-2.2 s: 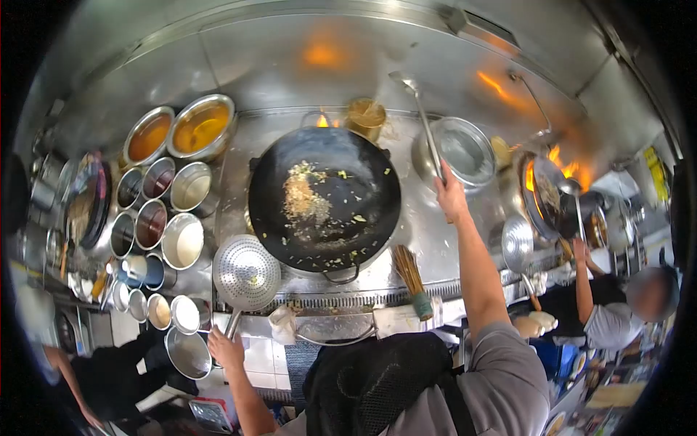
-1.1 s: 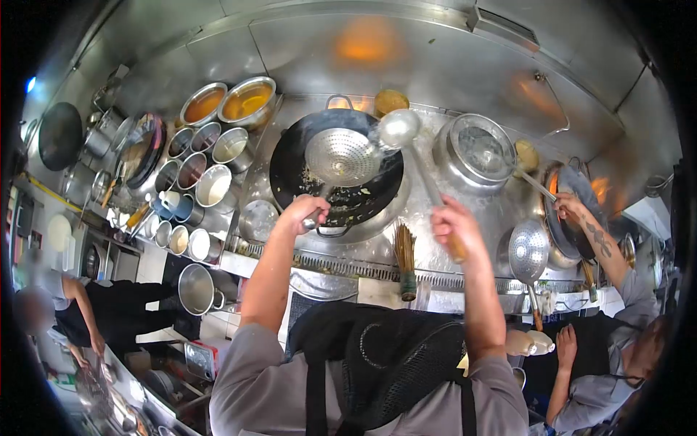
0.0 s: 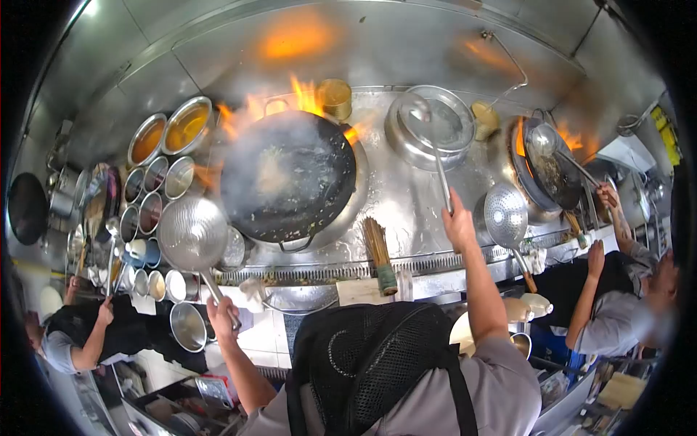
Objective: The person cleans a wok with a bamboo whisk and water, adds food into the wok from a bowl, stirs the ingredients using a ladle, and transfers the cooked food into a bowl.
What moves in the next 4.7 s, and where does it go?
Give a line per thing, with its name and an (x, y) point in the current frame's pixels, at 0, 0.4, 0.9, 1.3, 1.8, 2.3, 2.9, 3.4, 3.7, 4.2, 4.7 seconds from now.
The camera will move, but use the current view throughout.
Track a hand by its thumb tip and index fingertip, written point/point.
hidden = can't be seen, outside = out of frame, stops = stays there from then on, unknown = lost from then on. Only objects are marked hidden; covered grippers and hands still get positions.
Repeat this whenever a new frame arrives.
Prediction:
long steel ladle with wooden grip: (436, 153) (446, 153) (422, 174) (377, 180) (450, 151) (437, 150) (454, 136) (450, 150) (420, 166) (269, 224) (205, 250)
perforated steel skimmer: (194, 234) (221, 257) (220, 251) stops
left hand: (227, 296)/(222, 294) (232, 305)/(233, 301) (298, 246)/(297, 246) (310, 186)/(306, 185) (330, 170)/(331, 157) (441, 127)/(429, 118) (367, 180)/(368, 171) (310, 239)/(300, 246) (310, 240)/(300, 245) (305, 269)/(285, 246) (178, 261)/(178, 258)
right hand: (444, 207)/(453, 185) (449, 164)/(449, 169) (464, 209)/(459, 203) (414, 249)/(417, 220) (449, 169)/(444, 168) (432, 214)/(427, 204) (451, 159)/(456, 151) (451, 161)/(452, 166) (441, 178)/(428, 180) (306, 222)/(298, 221) (380, 263)/(388, 251)

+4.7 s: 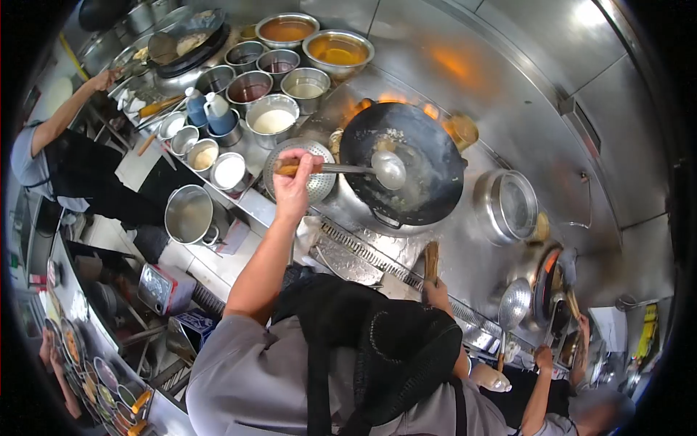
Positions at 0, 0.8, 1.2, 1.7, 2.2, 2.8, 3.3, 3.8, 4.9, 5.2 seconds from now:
long steel ladle with wooden grip: (351, 169) (377, 178) (394, 171) (395, 160) (368, 172) (365, 162) (361, 157) (358, 169) stops
bamboo whisk with green handle: (431, 267) (426, 140) (413, 147) (401, 179) (398, 164) (406, 179) (393, 169) (399, 158) (402, 148) (425, 150)
left hand: (309, 155)/(307, 152) (323, 169)/(324, 182) (377, 176)/(370, 186) (392, 192)/(383, 191) (318, 195)/(314, 191) (299, 187)/(317, 169) (316, 189)/(321, 175) (313, 191)/(320, 209) (319, 196)/(318, 206) (313, 194)/(307, 193)
right hand: (426, 279)/(434, 274) (425, 160)/(435, 145) (426, 166)/(434, 147) (412, 180)/(406, 181) (417, 180)/(416, 161) (421, 194)/(421, 176) (393, 179)/(402, 174) (403, 185)/(413, 165) (403, 176)/(416, 156) (428, 166)/(439, 155)

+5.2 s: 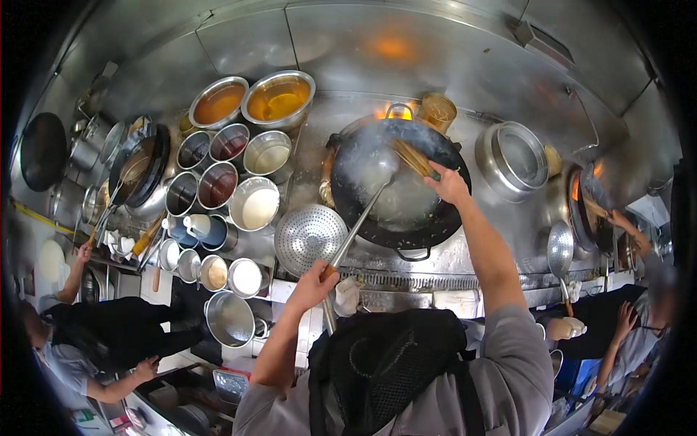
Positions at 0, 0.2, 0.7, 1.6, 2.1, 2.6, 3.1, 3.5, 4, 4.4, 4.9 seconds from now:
long steel ladle with wooden grip: (364, 216) (368, 214) (370, 215) (369, 236) (374, 228) (367, 196) (374, 204) (389, 210) (458, 248) (497, 238) (496, 265)
bamboo whisk with green handle: (416, 161) (408, 170) (409, 168) (418, 170) (427, 165) (433, 143) (454, 131) (485, 151) (550, 188) (587, 217) (541, 263)
left hand: (335, 270)/(328, 269) (341, 266)/(341, 277) (348, 260)/(360, 263) (360, 260)/(367, 268) (363, 286)/(357, 281) (353, 286)/(339, 267) (312, 279)/(311, 259) (324, 280)/(326, 259) (394, 317)/(398, 295) (450, 328)/(450, 301) (462, 323)/(459, 301)
right hand: (427, 177)/(432, 159) (423, 185)/(426, 163) (419, 195)/(423, 171) (422, 190)/(424, 168) (428, 172)/(424, 155) (454, 166)/(453, 142) (484, 157)/(475, 127) (518, 186)/(514, 151) (560, 224)/(563, 198) (578, 248)/(586, 227) (544, 279)/(550, 258)

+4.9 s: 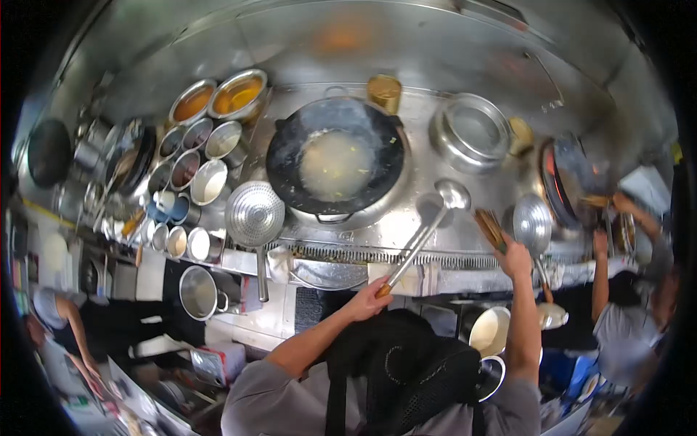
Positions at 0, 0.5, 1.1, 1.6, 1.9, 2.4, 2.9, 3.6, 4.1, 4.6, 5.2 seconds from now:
long steel ladle with wooden grip: (428, 232) (389, 215) stops
bamboo whisk with green handle: (492, 233) (324, 196) (304, 147) (334, 148) (345, 179) (337, 173) (346, 159) (316, 175) (293, 155) (327, 155) (293, 167)
small white cloth: (279, 263) (279, 263) (283, 261) (259, 255) (246, 252) (253, 254) (246, 255) (252, 243) (248, 252) (242, 251) (245, 246)
left hand: (392, 296)/(391, 273) (299, 271)/(296, 268) (286, 269)/(274, 255) (261, 254)/(262, 244) (246, 245)/(255, 240) (251, 247)/(256, 240) (246, 247)/(256, 243) (252, 236)/(259, 232) (248, 244)/(255, 242) (243, 243)/(250, 241) (246, 239)/(252, 234)
right hand: (497, 252)/(504, 228) (336, 199)/(342, 187) (301, 149)/(313, 147) (340, 162)/(348, 150) (363, 185)/(361, 171) (346, 177)/(351, 168) (354, 162)/(360, 157) (325, 190)/(327, 171) (296, 165)/(310, 158) (330, 172)/(337, 157) (301, 170)/(312, 167)

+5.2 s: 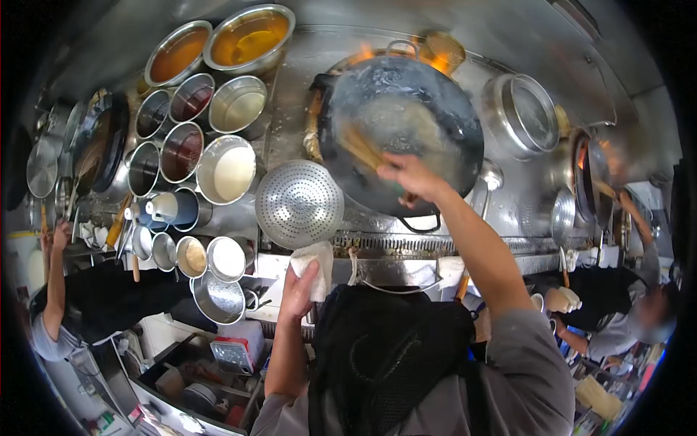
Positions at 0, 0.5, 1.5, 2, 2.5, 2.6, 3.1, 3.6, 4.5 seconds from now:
bamboo whisk with green handle: (366, 152) (404, 134) (378, 125) (429, 151) (395, 117) (377, 135) (430, 187) (395, 183) (392, 141)
small white cloth: (314, 268) (296, 273) (307, 267) (308, 265) (299, 267) (301, 265) (306, 270) (317, 270) (332, 263)
left hand: (314, 259)/(314, 246) (295, 264)/(296, 253) (306, 259)/(306, 247) (309, 255)/(308, 245) (298, 258)/(298, 247) (301, 255)/(297, 243) (301, 259)/(296, 248) (314, 260)/(307, 249) (328, 254)/(319, 242)
right hand: (386, 161)/(389, 151) (401, 154)/(409, 131) (387, 141)/(390, 127) (439, 172)/(440, 152) (402, 138)/(410, 123) (394, 155)/(397, 134) (456, 195)/(442, 175) (423, 192)/(409, 170) (407, 165)/(402, 142)

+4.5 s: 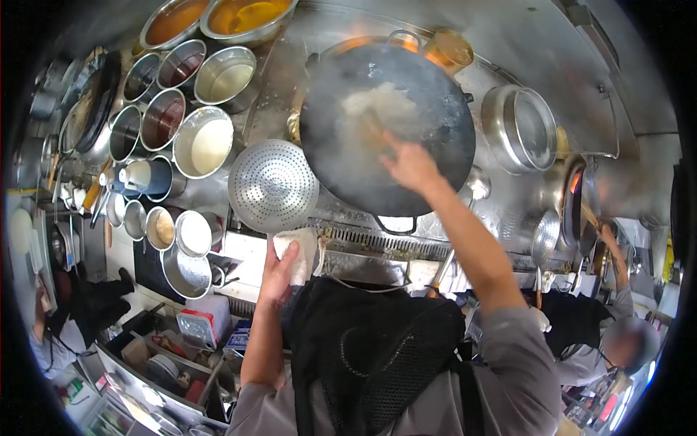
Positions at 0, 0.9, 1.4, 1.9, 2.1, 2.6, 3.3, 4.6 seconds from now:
bamboo whisk with green handle: (378, 133) (407, 106) (445, 199) (483, 267) (503, 269) (505, 272) (497, 270) (576, 171)
small white cloth: (297, 253) (283, 255) (315, 241) (378, 223) (375, 234) (375, 263) (394, 266) (351, 212)
large black two-handled wok: (388, 130) (388, 130) (388, 130) (389, 131) (388, 136) (375, 152) (396, 144) (384, 125)
left hand: (294, 243)/(287, 228) (278, 244)/(278, 233) (302, 222)/(319, 221) (385, 213)/(383, 208) (384, 224)/(382, 220) (385, 256)/(382, 244) (400, 260)/(394, 248) (363, 208)/(358, 196)
right hand: (390, 161)/(389, 136) (412, 124)/(423, 103) (454, 217)/(453, 197) (473, 284)/(492, 276) (497, 290)/(515, 279) (490, 294)/(510, 282) (485, 288)/(500, 277) (556, 203)/(582, 193)

